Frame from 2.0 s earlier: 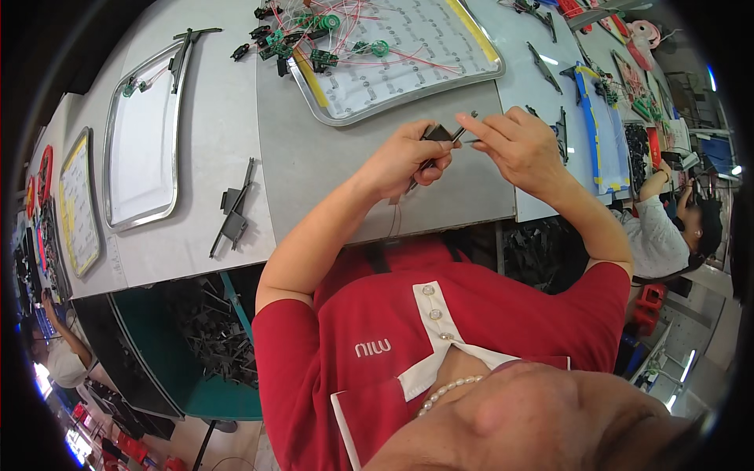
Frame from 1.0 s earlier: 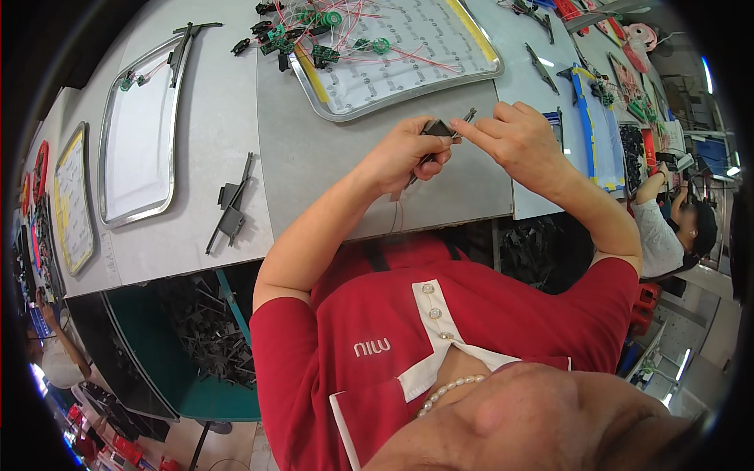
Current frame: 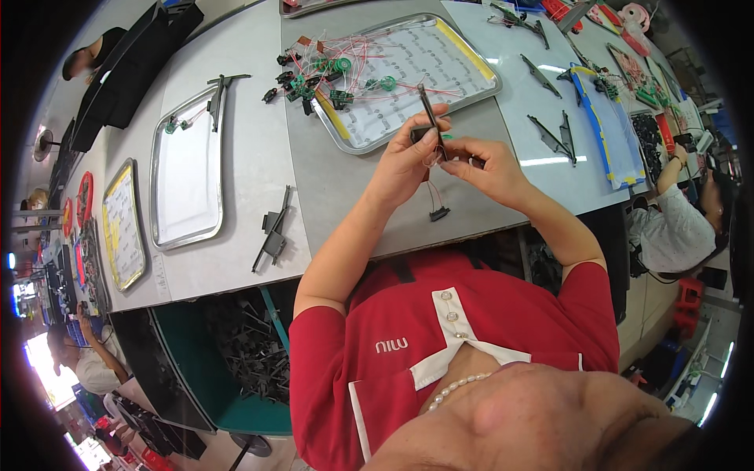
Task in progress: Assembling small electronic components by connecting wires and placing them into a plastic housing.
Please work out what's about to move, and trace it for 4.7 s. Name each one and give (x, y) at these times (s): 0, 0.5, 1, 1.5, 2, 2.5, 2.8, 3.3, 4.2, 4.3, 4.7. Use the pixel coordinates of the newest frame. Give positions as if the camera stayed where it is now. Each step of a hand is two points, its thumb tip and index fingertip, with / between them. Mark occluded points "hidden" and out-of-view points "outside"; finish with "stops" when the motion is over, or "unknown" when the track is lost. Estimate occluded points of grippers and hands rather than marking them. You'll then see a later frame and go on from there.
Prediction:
black plastic housing with wired circuit boards: (432, 132) (453, 119) (453, 123) (462, 135) (468, 138) (481, 148) (455, 136) (429, 121) (421, 123) stops
small blue-handled screwdriver: (471, 161) (495, 153) (497, 147) (513, 160) (512, 158) (526, 152) (525, 144) hidden hidden hidden (593, 114)
black fin-shaped plastic cover: (567, 134) (567, 134) (567, 134) (567, 134) (567, 134) (567, 134) (567, 134) (526, 147) (514, 109) (521, 107) (542, 102)
black fin-shaped plastic cover: (548, 138) (548, 138) (548, 138) (548, 138) (548, 138) (548, 138) (548, 138) (526, 142) (481, 116) (495, 108) (502, 114)
left hand: (433, 133)/(441, 119) (443, 140)/(436, 133) (434, 143)/(438, 137) (451, 152)/(458, 161) (463, 156)/(465, 163) (480, 139)/(486, 143) (455, 127)/(467, 132) (411, 104)/(441, 105) (409, 111)/(428, 102) (407, 112)/(424, 103) (444, 132)/(438, 110)
right hand: (449, 169)/(440, 149) (482, 142)/(481, 130) (480, 145)/(472, 141) (494, 145)/(477, 149) (499, 152)/(491, 142) (506, 158)/(494, 159) (515, 144)/(512, 140) (527, 155)/(534, 139) (530, 121)/(536, 117) (536, 119)/(542, 114) (575, 111)/(569, 108)

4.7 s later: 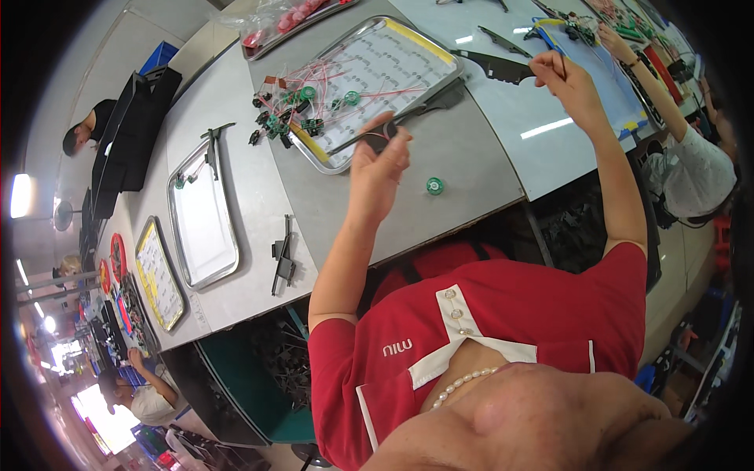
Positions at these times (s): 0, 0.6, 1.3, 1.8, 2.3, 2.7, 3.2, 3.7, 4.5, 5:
black plastic housing with wired circuit boards: (379, 135) (389, 169) (395, 178) (399, 179) (401, 182) (403, 189) (397, 205) (438, 162) (425, 164) (413, 177)
small blue-handled screwdriver: (558, 65) (498, 148) (481, 161) (509, 145) (501, 149) (494, 152) (429, 210) (432, 107) (454, 158) hidden
black fin-shaped plastic cover: (501, 69) (411, 176) (409, 185) (409, 184) (407, 190) (409, 196) (405, 206) (446, 162) (428, 161) (418, 178)
left hand: (397, 135)/(392, 113) (428, 193)/(407, 148) (428, 198)/(414, 159) (426, 195)/(413, 165) (420, 195)/(413, 171) (417, 202)/(414, 179) (437, 202)/(447, 193) (439, 184)/(444, 180) (425, 180)/(430, 184) (413, 172)/(410, 161)
right hand: (537, 67)/(532, 67) (462, 138)/(462, 127) (463, 148)/(467, 138) (460, 150)/(466, 141) (459, 155)/(459, 135) (458, 176)/(454, 155) (419, 208)/(399, 191) (407, 132)/(410, 138) (427, 156)/(425, 164) (429, 187)/(432, 168)

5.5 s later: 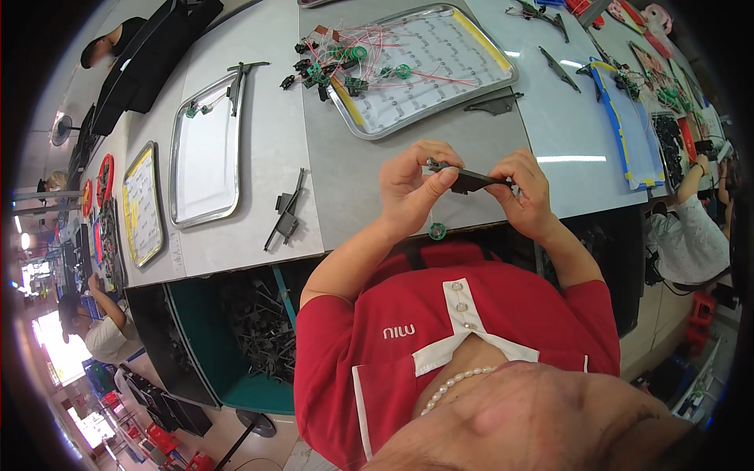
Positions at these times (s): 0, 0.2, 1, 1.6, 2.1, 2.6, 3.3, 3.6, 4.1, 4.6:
black plastic housing with wired circuit boards: (468, 179) (458, 171) (454, 180) (166, 88) (226, 95) (223, 100) stops
small blue-handled screwdriver: hidden hidden hidden (523, 124) (505, 128) (502, 129) (462, 97) (437, 74) (405, 48) (394, 39)
black fin-shaped plastic cover: (470, 181) (460, 172) (458, 183) (167, 88) (228, 94) (224, 101) stops
black plastic housing with thin rail: (286, 224) (286, 224) (286, 224) (286, 224) (286, 224) (286, 224) (300, 157) (324, 101) (328, 98) (340, 76)
red and white wire harness with green circuit boards: hidden hidden hidden hidden hidden hidden hidden (352, 58) (374, 55) (368, 50)
left hand: (453, 174)/(451, 165) (439, 170)/(438, 160) (411, 198)/(411, 179) (160, 124)/(160, 117) (225, 112)/(221, 113) (252, 188)/(246, 187) (311, 167)/(302, 158) (334, 106)/(330, 104) (336, 104)/(335, 102) (345, 80)/(342, 80)
right hand: (485, 191)/(496, 177) (485, 182)/(499, 169) (505, 186)/(526, 170) (497, 111)/(499, 106) (486, 115)/(487, 113) (481, 116)/(480, 112) (444, 100)/(445, 98) (365, 90)/(369, 74) (387, 60)/(394, 56) (379, 48)/(382, 49)

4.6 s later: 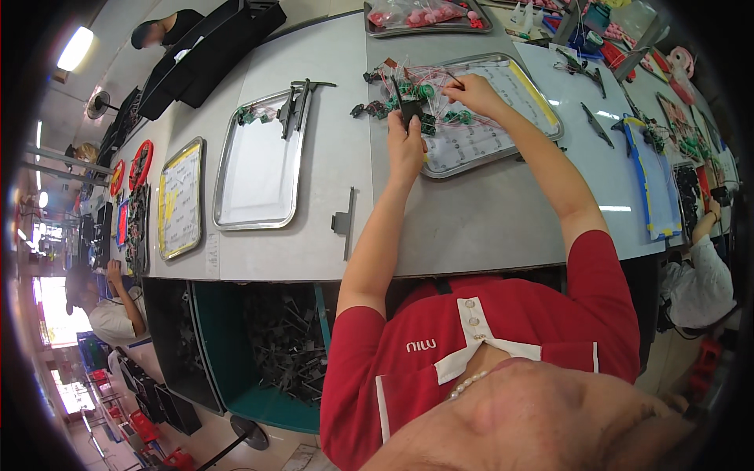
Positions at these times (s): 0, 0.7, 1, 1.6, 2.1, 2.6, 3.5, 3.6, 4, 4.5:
small blue-handled screwdriver: (458, 84) (457, 70) (474, 72) (492, 71) (436, 41) (406, 30) (425, 32) (430, 29) (443, 27) (458, 37)
black plastic housing with thin rail: (410, 112) (403, 105) (400, 108) (388, 102) (384, 105) (393, 107) (386, 108) (394, 106) (394, 112) (393, 115)
red and white wire harness with green circuit boards: (434, 89) (434, 85) (442, 82) (458, 80) (412, 59) (391, 51) (400, 52) (402, 51) (413, 47) (422, 55)
left hand: (414, 116)/(410, 116) (413, 110)/(410, 111) (407, 112)/(405, 113) (397, 107)/(398, 107) (390, 104)/(376, 105) (385, 105)/(382, 106) (371, 105)/(389, 101) (375, 105)/(397, 102) (378, 109)/(400, 107) (378, 111)/(396, 106)
right hand: (444, 90)/(446, 91) (439, 85)/(448, 78) (449, 83)/(456, 78) (469, 74)/(478, 69) (413, 60)/(423, 51) (383, 42)/(396, 34) (395, 42)/(409, 37) (399, 40)/(413, 36) (413, 34)/(425, 30) (431, 38)/(442, 36)

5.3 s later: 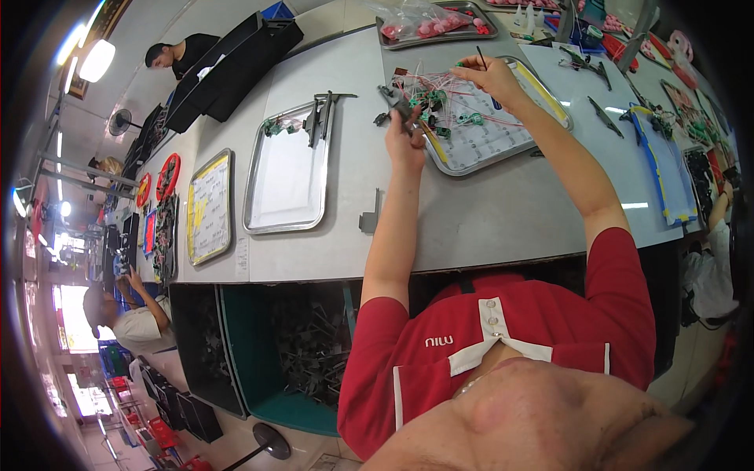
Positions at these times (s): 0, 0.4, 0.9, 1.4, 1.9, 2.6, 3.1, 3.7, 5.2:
small blue-handled screwdriver: (485, 67) (504, 84) (514, 95) (515, 98) (517, 94) (468, 87) (435, 85) (497, 69) (523, 115)
black plastic housing with thin rail: (403, 110) (437, 111) (461, 115) (446, 112) (414, 118) (413, 118) (410, 120) (401, 121) (445, 120)
red and white wire harness with green circuit boards: (445, 78) (461, 76) (477, 85) (480, 91) (480, 84) (437, 98) (423, 96) (468, 64) (488, 107)
left hand: (391, 112)/(405, 108) (422, 105)/(438, 104) (458, 115)/(452, 107) (445, 112)/(444, 106) (401, 116)/(415, 115) (400, 115)/(412, 113) (404, 114)/(410, 120) (413, 118)/(407, 125) (463, 121)/(454, 123)
right hand: (455, 72)/(459, 68) (471, 72)/(474, 70) (485, 83)/(487, 83) (488, 84)/(490, 84) (493, 82)/(491, 79) (441, 103)/(441, 99) (424, 94)/(427, 94) (473, 51)/(467, 54) (502, 91)/(493, 96)

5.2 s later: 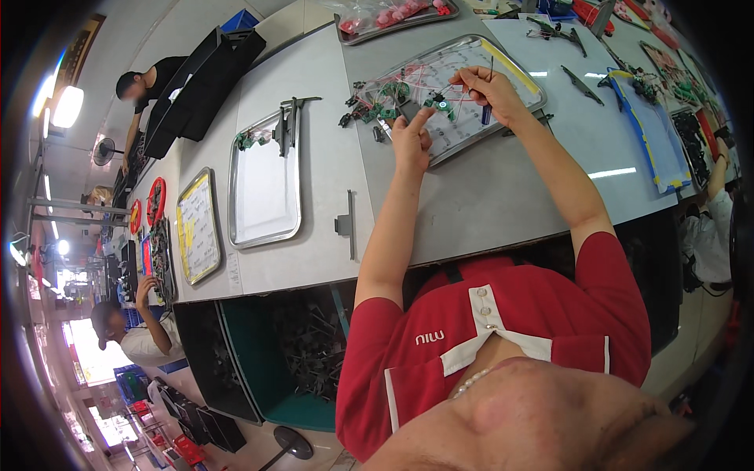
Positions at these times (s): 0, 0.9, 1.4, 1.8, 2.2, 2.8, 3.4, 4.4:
small blue-handled screwdriver: (489, 94) (418, 99) (414, 88) (421, 82) (500, 113) (565, 148) (588, 158) (462, 135)
black plastic housing with thin rail: (409, 111) (373, 88) (364, 80) (351, 78) (387, 110) (414, 122) (394, 138) (410, 153)
red and white wire harness with green circuit boards: (451, 92) (412, 112) (405, 105) (402, 106) (458, 112) (520, 135) (537, 152) (523, 135)
left hand: (427, 109)/(418, 112) (391, 88)/(378, 91) (382, 82)/(371, 81) (369, 84)/(361, 80) (398, 120)/(399, 111) (423, 131)/(422, 116) (408, 149)/(413, 138) (409, 165)/(416, 154)
right hand: (462, 72)/(454, 79) (412, 114)/(421, 109) (406, 102)/(411, 99) (401, 95)/(399, 96) (469, 97)/(459, 101) (553, 116)/(539, 113) (575, 127)/(566, 123) (456, 142)/(458, 137)

